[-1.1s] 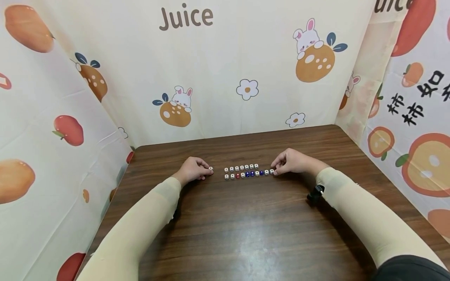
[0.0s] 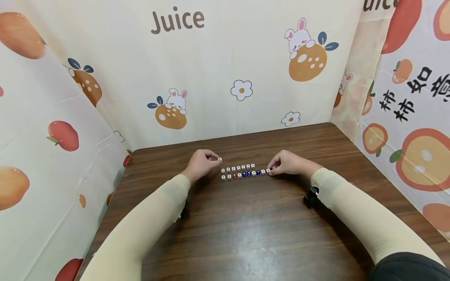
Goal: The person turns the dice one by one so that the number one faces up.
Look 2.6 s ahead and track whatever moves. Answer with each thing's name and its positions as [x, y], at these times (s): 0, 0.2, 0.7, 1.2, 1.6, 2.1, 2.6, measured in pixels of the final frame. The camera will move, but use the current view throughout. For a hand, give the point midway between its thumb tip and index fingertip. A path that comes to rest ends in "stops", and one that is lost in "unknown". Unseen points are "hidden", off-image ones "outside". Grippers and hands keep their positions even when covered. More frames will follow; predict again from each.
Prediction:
small white die: [220, 159] [232, 159] [254, 161] [259, 163] stops
left hand: [221, 162] [233, 161] [255, 164] [260, 165] stops

